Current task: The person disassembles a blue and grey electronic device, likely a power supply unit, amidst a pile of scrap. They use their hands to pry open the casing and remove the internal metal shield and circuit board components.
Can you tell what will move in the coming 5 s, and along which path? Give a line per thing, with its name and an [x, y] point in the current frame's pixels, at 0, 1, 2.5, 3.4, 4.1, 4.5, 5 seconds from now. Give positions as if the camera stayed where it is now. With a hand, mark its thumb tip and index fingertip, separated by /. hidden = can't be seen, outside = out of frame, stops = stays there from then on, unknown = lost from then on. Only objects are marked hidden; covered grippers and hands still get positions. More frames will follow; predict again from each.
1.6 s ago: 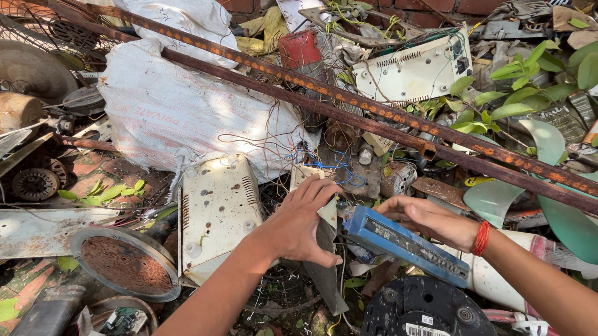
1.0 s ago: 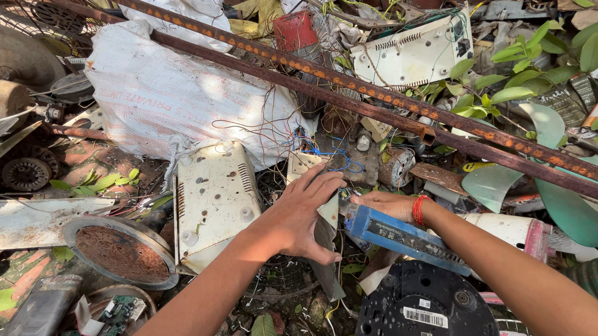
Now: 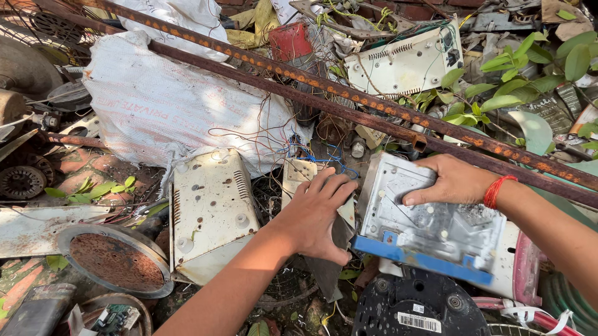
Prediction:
blue and grey metal device chassis: [430, 222] [398, 236] [420, 206] [413, 247] [410, 228] [404, 200] [393, 229]
left hand: [343, 257]/[349, 182] [337, 250]/[339, 179] [345, 248]/[349, 176] [341, 264]/[349, 190] [339, 260]/[351, 181] [336, 248]/[340, 169] [339, 243]/[340, 171]
right hand: [403, 202]/[407, 187] [421, 223]/[409, 235] [420, 209]/[409, 178] [363, 196]/[353, 205] [372, 179]/[396, 194] [397, 194]/[402, 171] [401, 213]/[423, 226]

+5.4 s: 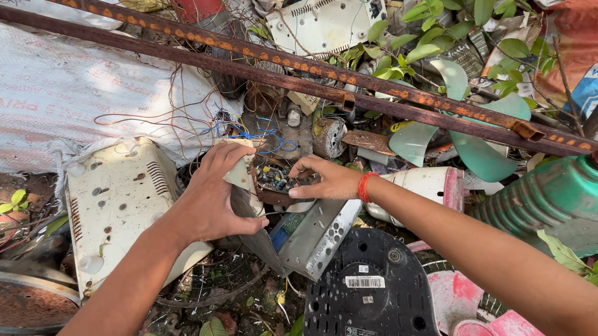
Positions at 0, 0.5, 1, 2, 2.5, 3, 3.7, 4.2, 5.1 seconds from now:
blue and grey metal device chassis: [318, 238] [324, 234] [286, 237] [286, 237] [286, 237] [286, 237] [286, 237] [286, 237] [290, 203]
grey embossed metal sheet with a bent end: [252, 219] [256, 222] [253, 222] [253, 223] [257, 220] [259, 219] [245, 202] [242, 217] [231, 218]
left hand: [261, 226]/[251, 153] [261, 230]/[248, 164] [266, 226]/[257, 150] [273, 230]/[265, 147] [291, 222]/[263, 143] [293, 221]/[262, 142] [273, 213]/[231, 148] [264, 204]/[227, 153] [241, 196]/[194, 152]
right hand: [294, 197]/[293, 180] [293, 241]/[285, 218] [288, 183]/[282, 182] [275, 168]/[275, 179] [279, 177]/[276, 171] [276, 191]/[277, 165] [257, 206]/[254, 165] [274, 194]/[263, 174] [317, 199]/[299, 190]

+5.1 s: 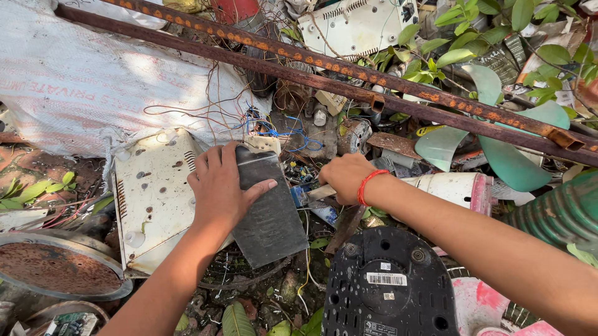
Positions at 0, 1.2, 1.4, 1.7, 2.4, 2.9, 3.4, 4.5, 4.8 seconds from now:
blue and grey metal device chassis: [322, 194] [354, 184] [374, 172] [378, 156] [365, 167] [361, 166] [358, 164] [303, 159] [285, 177]
grey embossed metal sheet with a bent end: [263, 207] [275, 205] [296, 185] [268, 159] [177, 136] [216, 166] [210, 167] [183, 174] [183, 174]
left hand: [274, 186]/[232, 143] [289, 166]/[245, 143] [289, 133]/[246, 124] [224, 109]/[195, 133] [116, 121]/[126, 149] [173, 158]/[143, 175] [195, 171]/[157, 120] [287, 190]/[271, 172] [272, 197]/[253, 182]
right hand: [345, 195]/[327, 186] [347, 172]/[340, 140] [361, 147]/[367, 116] [385, 109]/[396, 92] [363, 115]/[395, 103] [358, 122]/[396, 105] [356, 116]/[383, 105] [354, 69]/[332, 88] [301, 131]/[302, 112]

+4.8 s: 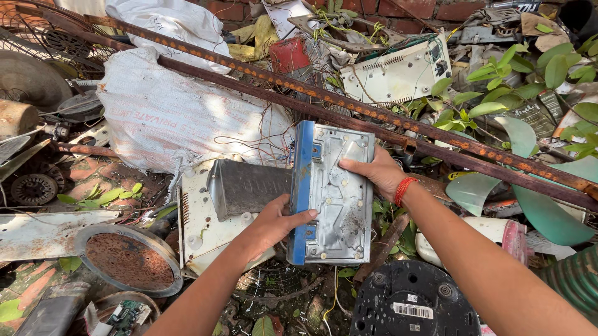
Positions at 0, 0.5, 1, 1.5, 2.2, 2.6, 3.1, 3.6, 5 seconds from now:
blue and grey metal device chassis: [333, 194] [319, 210] [320, 205] [312, 201] [352, 196] [356, 228] [340, 246] [342, 247] [314, 233]
left hand: [314, 214]/[297, 202] [312, 222]/[303, 206] [311, 217]/[298, 205] [316, 211]/[298, 201] [371, 215]/[351, 193] [321, 181]/[305, 157] [305, 191]/[304, 193] [305, 191]/[304, 193] [305, 200]/[307, 196]
right hand: [343, 162]/[343, 147] [329, 188]/[323, 162] [328, 184]/[333, 158] [335, 184]/[359, 164] [346, 182]/[352, 171] [361, 204]/[344, 182] [337, 195]/[326, 192] [320, 182]/[316, 181] [336, 198]/[329, 193]

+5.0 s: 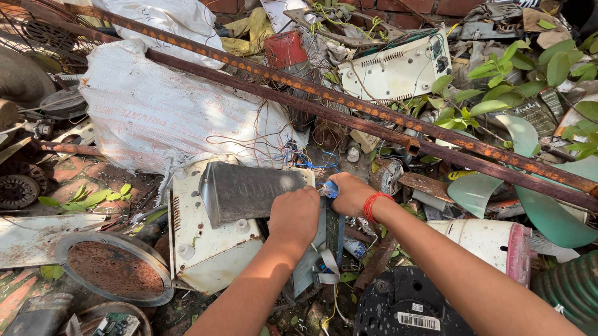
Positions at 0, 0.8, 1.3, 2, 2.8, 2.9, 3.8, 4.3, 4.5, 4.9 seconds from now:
blue and grey metal device chassis: [316, 241] [308, 238] [305, 234] [310, 234] [322, 231] [336, 227] [384, 239] [373, 221] [357, 221] [336, 222]
left hand: [307, 206]/[308, 202] [304, 205]/[294, 197] [299, 206]/[289, 198] [299, 206]/[297, 196] [305, 167]/[307, 187] [297, 184]/[304, 201] [384, 271]/[368, 229] [369, 252]/[358, 226] [353, 242]/[346, 227] [333, 240]/[329, 225]
right hand: [339, 203]/[331, 197] [337, 200]/[347, 180] [293, 244]/[291, 255] [298, 247]/[296, 249] [320, 236]/[318, 243] [340, 230]/[337, 237] [393, 240]/[383, 233] [372, 228]/[363, 224] [357, 220]/[350, 223] [339, 217]/[340, 212]

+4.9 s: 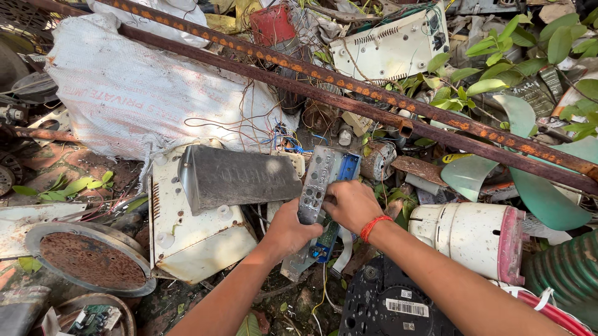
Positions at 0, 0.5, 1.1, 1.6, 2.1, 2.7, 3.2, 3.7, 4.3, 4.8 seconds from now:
blue and grey metal device chassis: [322, 210] [318, 207] [318, 208] [319, 207] [315, 212] [306, 214] stops
left hand: [319, 229]/[315, 213] [310, 230]/[310, 211] [309, 231]/[309, 215] [309, 230]/[311, 215] [311, 234]/[310, 215] [301, 237]/[298, 221] stops
right hand: [326, 205]/[327, 200] [315, 205]/[320, 202] [314, 205]/[319, 204] [311, 204]/[318, 203] [314, 206]/[316, 204] [301, 211]/[305, 206] stops

